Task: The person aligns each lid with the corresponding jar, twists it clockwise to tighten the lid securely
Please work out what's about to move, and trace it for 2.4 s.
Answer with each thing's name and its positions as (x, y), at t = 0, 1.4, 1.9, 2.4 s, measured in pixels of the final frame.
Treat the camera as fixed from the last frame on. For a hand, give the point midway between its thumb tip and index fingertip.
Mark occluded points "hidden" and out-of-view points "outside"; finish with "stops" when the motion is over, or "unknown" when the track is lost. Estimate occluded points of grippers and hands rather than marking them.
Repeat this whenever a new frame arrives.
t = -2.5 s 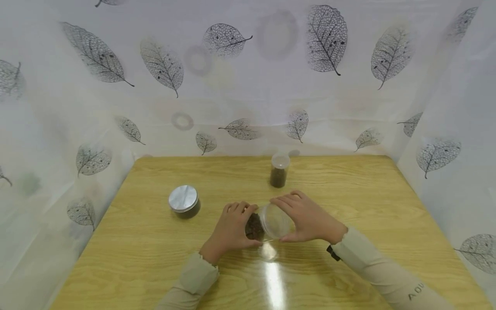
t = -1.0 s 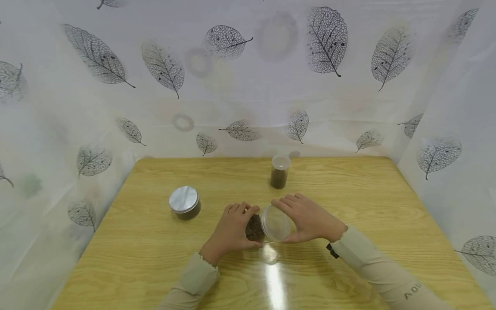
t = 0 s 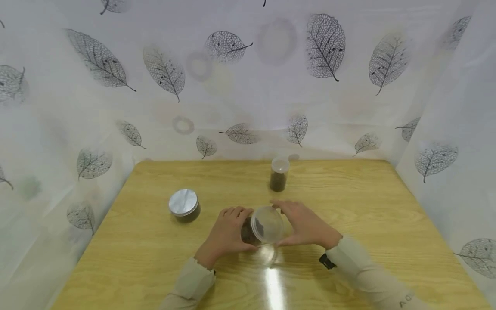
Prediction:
wide clear jar with dark contents: (255, 230) (327, 206) (353, 212) (364, 216)
wide translucent plastic lid: (267, 224) (333, 193) (359, 199) (370, 206)
left hand: (256, 231) (327, 207) (352, 213) (360, 217)
right hand: (272, 225) (340, 206) (367, 212) (377, 216)

